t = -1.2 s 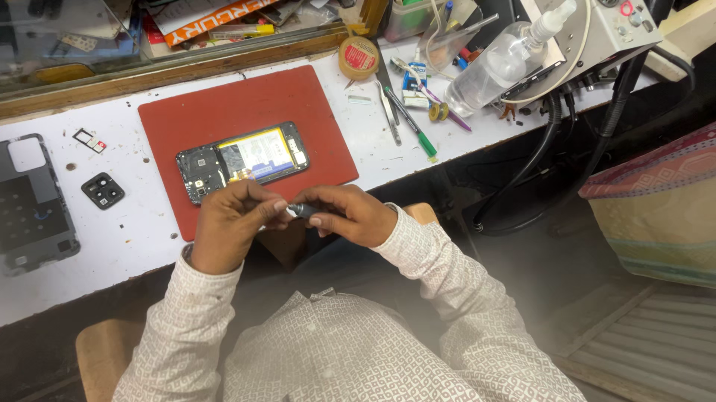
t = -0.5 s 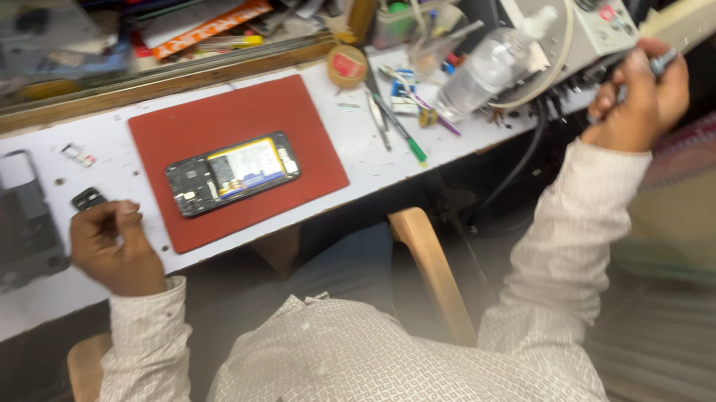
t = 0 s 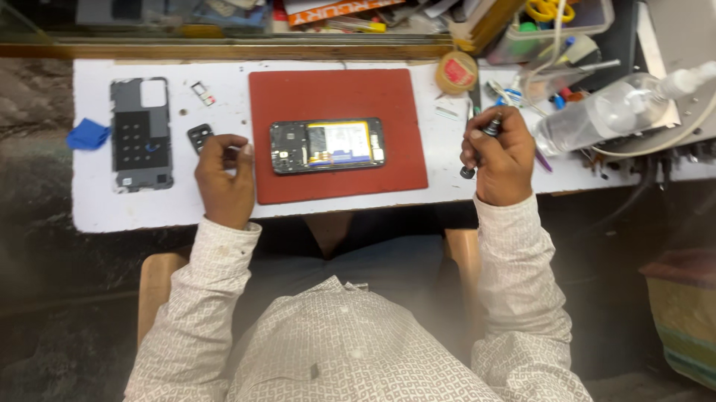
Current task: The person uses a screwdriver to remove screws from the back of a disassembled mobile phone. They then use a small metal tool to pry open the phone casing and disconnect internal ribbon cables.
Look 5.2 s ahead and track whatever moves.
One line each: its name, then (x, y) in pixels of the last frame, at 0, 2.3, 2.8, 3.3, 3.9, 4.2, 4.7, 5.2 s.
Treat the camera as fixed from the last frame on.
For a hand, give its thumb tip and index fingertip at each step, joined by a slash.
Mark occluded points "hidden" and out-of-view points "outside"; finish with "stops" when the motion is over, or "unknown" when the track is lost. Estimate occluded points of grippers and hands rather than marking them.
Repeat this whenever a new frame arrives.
grey metal precision screwdriver: (481, 145) hidden (356, 46) (367, 48) (372, 52) (366, 56) (363, 66) (354, 67)
small yellow plastic packet: hidden hidden (337, 70) (329, 55) (337, 61) (334, 64) stops
left hand: (246, 148)/(244, 146) (246, 142)/(239, 119) (316, 70)/(305, 33) (316, 57)/(321, 40) (328, 68)/(335, 58) (325, 68)/(329, 63) (325, 67)/(329, 69) (323, 73)/(329, 72)

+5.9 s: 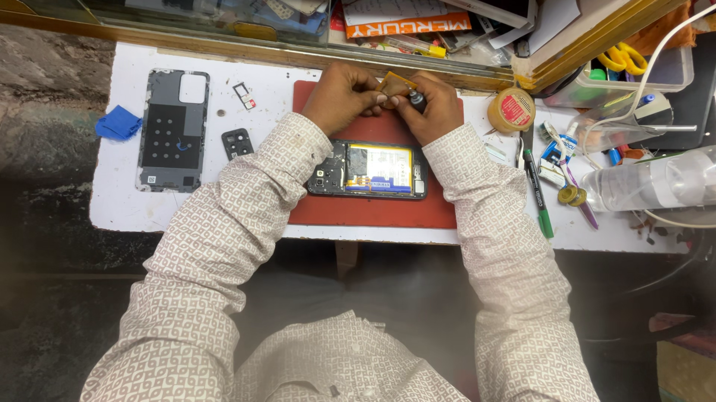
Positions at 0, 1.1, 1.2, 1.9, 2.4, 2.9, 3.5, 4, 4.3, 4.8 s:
small yellow plastic packet: (395, 88) (398, 86) (399, 85) (400, 84) (399, 84) (399, 86) (397, 87) (390, 101) stops
right hand: (395, 100)/(403, 97) (396, 95)/(401, 94) (398, 94)/(402, 92) (397, 94)/(399, 90) (396, 97)/(410, 58) (399, 96)/(409, 54) (396, 95)/(403, 57) (401, 99)/(397, 89) (398, 99)/(394, 90) (393, 99)/(395, 96)

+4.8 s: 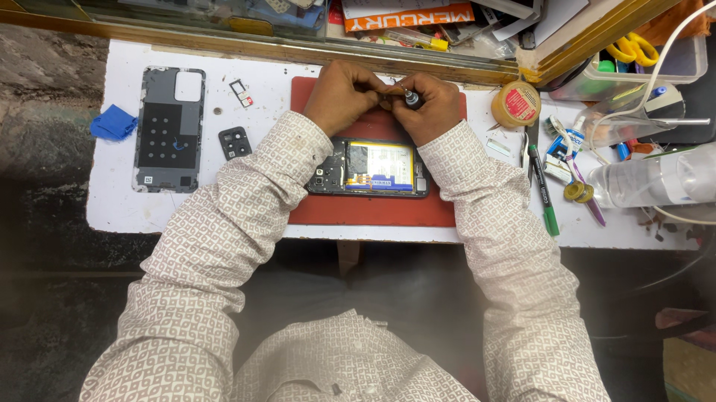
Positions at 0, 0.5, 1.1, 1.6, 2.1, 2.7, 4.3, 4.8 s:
grey metal precision screwdriver: (412, 98) (416, 96) (441, 85) (451, 82) (448, 83) (440, 92) hidden hidden
small yellow plastic packet: (389, 96) (388, 96) (406, 78) (399, 78) (393, 82) (400, 79) hidden hidden
left hand: (375, 96)/(385, 90) (380, 96)/(388, 90) (389, 80)/(394, 64) (387, 61)/(394, 46) (387, 66)/(386, 61) (391, 70)/(389, 70) (368, 52)/(366, 43) (364, 48)/(362, 38)
right hand: (393, 95)/(394, 92) (394, 95)/(395, 91) (406, 82)/(415, 65) (413, 78)/(421, 71) (409, 79)/(413, 72) (400, 87)/(402, 82) unknown

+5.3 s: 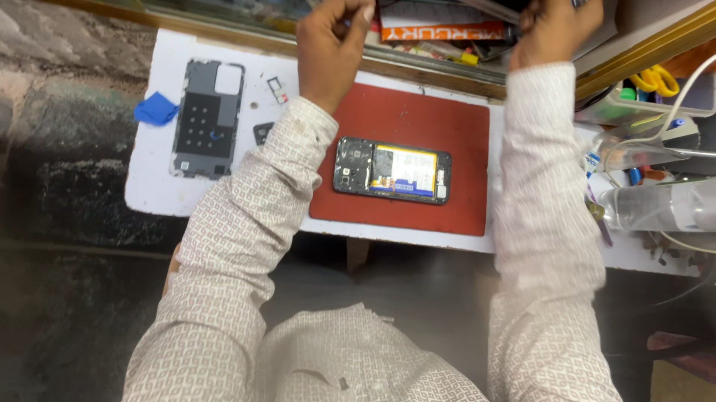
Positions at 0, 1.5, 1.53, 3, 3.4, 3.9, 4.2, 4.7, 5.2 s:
grey metal precision screwdriver: hidden (505, 199) (504, 204) (455, 193) (459, 193) (522, 185) (518, 199) (509, 193) (508, 195)
left hand: (366, 13)/(366, 18) (358, 166)/(345, 161) (361, 170)/(347, 164) (400, 186)/(388, 178) (407, 187)/(398, 176) (365, 205)/(366, 147) (366, 206)/(368, 147) (364, 207)/(365, 146) (362, 199)/(359, 192)

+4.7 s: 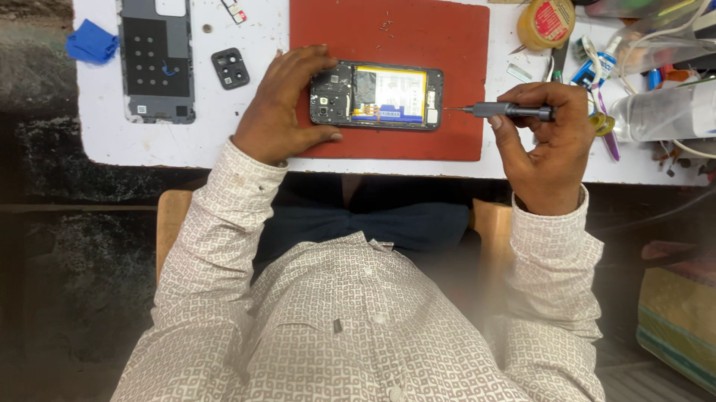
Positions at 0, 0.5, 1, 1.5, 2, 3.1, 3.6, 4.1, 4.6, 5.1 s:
grey metal precision screwdriver: (501, 109) (500, 111) (492, 101) (420, 90) (349, 82) (310, 80) (304, 78) (302, 75) (306, 79) (304, 80)
left hand: (341, 141)/(333, 66) (338, 131)/(334, 124) (274, 99)/(268, 110) (265, 139)/(233, 159) (312, 139)/(288, 106) (306, 140)/(283, 106) (304, 139)/(282, 110) stops
right hand: (494, 116)/(527, 104) (493, 118)/(529, 107) (482, 108)/(520, 93) (414, 99)/(440, 74) (347, 88)/(354, 63) (319, 94)/(278, 37) (304, 89)/(279, 24) (304, 90)/(295, 35) (310, 94)/(299, 42) (306, 96)/(295, 37)

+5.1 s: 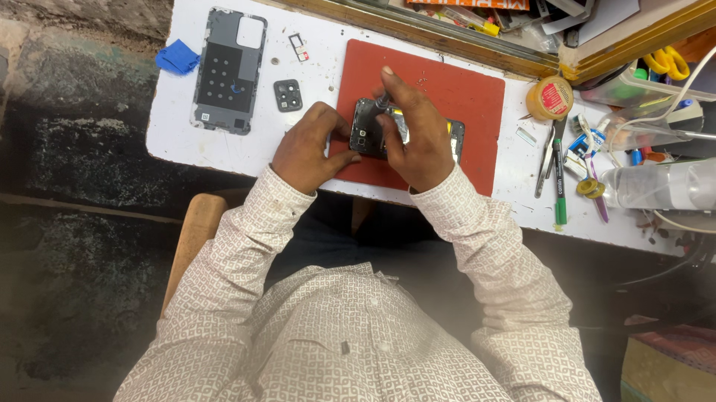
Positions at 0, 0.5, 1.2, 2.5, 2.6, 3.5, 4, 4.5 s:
grey metal precision screwdriver: (379, 107) (381, 111) (419, 116) (533, 165) (527, 165) (522, 157) (525, 160) (541, 136)
left hand: (357, 160)/(344, 134) (339, 119)/(342, 114) (412, 91)/(403, 83) (448, 157)/(434, 148) (452, 160)/(436, 151) (456, 158)/(441, 153) (462, 159)/(455, 159) (419, 145)/(415, 129)
right hand: (372, 121)/(387, 73) (376, 116)/(388, 71) (414, 124)/(445, 92) (520, 169)/(592, 167) (513, 170)/(583, 166) (501, 163)/(575, 158) (504, 164)/(572, 161) (517, 140)/(586, 130)

